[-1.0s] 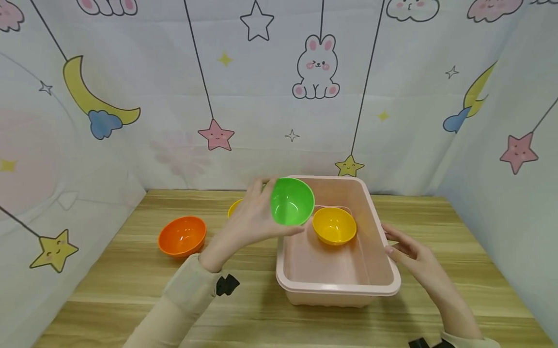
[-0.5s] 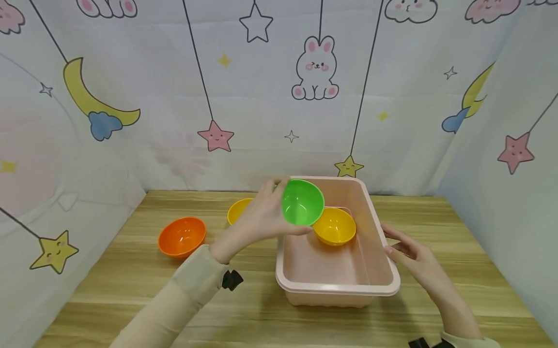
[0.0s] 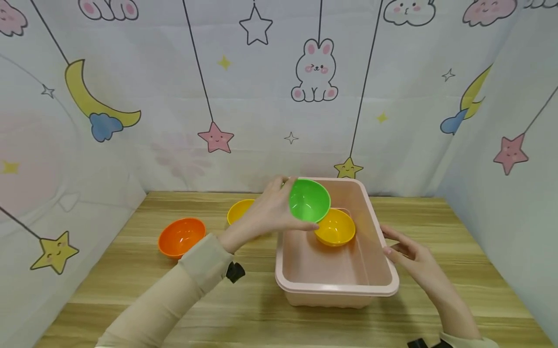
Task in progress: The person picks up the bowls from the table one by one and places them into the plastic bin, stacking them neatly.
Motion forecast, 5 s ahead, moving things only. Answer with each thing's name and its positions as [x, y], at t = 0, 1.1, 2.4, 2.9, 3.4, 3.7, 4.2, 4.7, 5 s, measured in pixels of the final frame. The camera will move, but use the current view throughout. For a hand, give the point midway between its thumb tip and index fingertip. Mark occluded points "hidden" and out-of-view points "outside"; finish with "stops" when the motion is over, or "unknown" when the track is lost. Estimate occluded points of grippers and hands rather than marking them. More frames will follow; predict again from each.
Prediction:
green plastic bowl: [308, 201] [322, 195] [336, 204] [338, 211] [337, 217] [336, 221] [335, 222] stops
left hand: [302, 199] [316, 195] [333, 206] [336, 211] [334, 216] [333, 220] [333, 219] [334, 223] [334, 224]

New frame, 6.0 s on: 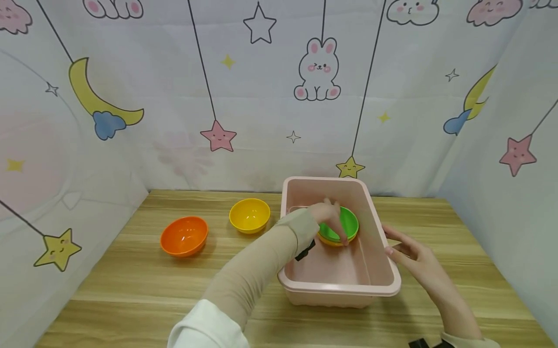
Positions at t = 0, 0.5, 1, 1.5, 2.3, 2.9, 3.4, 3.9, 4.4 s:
left hand: [337, 220] [340, 219] [342, 212] [344, 204] [346, 198] [336, 193] [324, 191] [312, 187] [296, 185]

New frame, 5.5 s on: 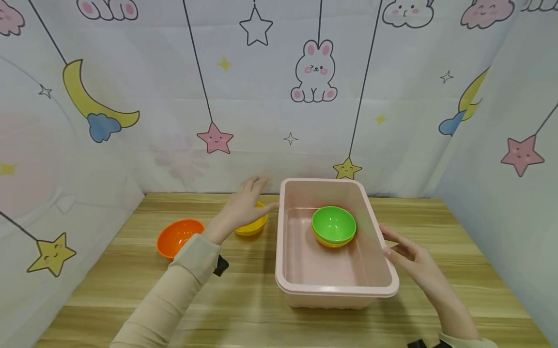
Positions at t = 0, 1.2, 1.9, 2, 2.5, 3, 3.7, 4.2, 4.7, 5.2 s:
yellow plastic bowl: [248, 218] [248, 218] [249, 217] [248, 217] [249, 217] [248, 217] [247, 216] [250, 212] [254, 209] [258, 205]
left hand: [269, 190] [256, 207] [249, 214] [249, 214] [249, 215] [249, 214] [247, 213] [250, 209] [254, 208] [256, 205]

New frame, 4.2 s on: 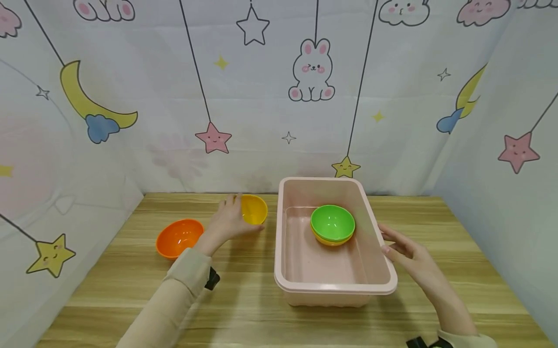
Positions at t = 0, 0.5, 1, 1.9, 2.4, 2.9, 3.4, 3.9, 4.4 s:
yellow plastic bowl: [248, 212] [252, 208] [257, 204] [269, 194] [282, 191] [300, 190] [319, 188] [333, 187] [335, 190]
left hand: [249, 208] [253, 207] [255, 204] [266, 195] [278, 193] [295, 192] [314, 189] [327, 189] [331, 192]

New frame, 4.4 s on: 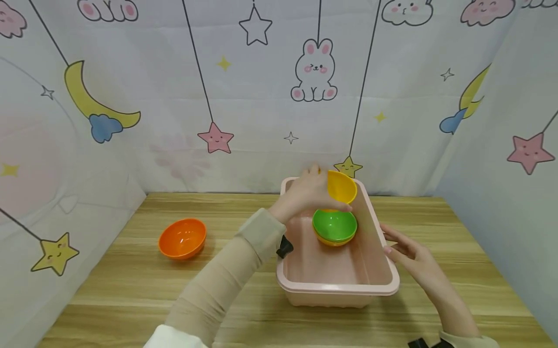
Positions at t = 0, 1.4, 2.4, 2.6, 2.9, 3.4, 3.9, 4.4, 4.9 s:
yellow plastic bowl: [337, 190] [336, 209] [336, 217] stops
left hand: [332, 192] [335, 207] [336, 215] [337, 215] [338, 217] [340, 216] [341, 215] [336, 210] [338, 207]

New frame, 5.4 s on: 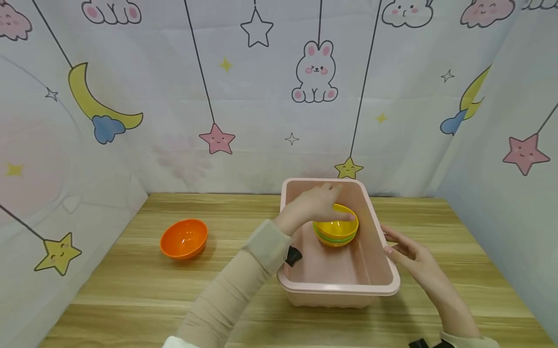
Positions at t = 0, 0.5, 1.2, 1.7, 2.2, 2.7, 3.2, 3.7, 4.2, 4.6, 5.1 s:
left hand: [342, 199] [345, 200] [337, 203] [319, 195] [293, 195] [269, 199] [249, 204] [229, 210] [213, 214] [206, 219] [202, 221]

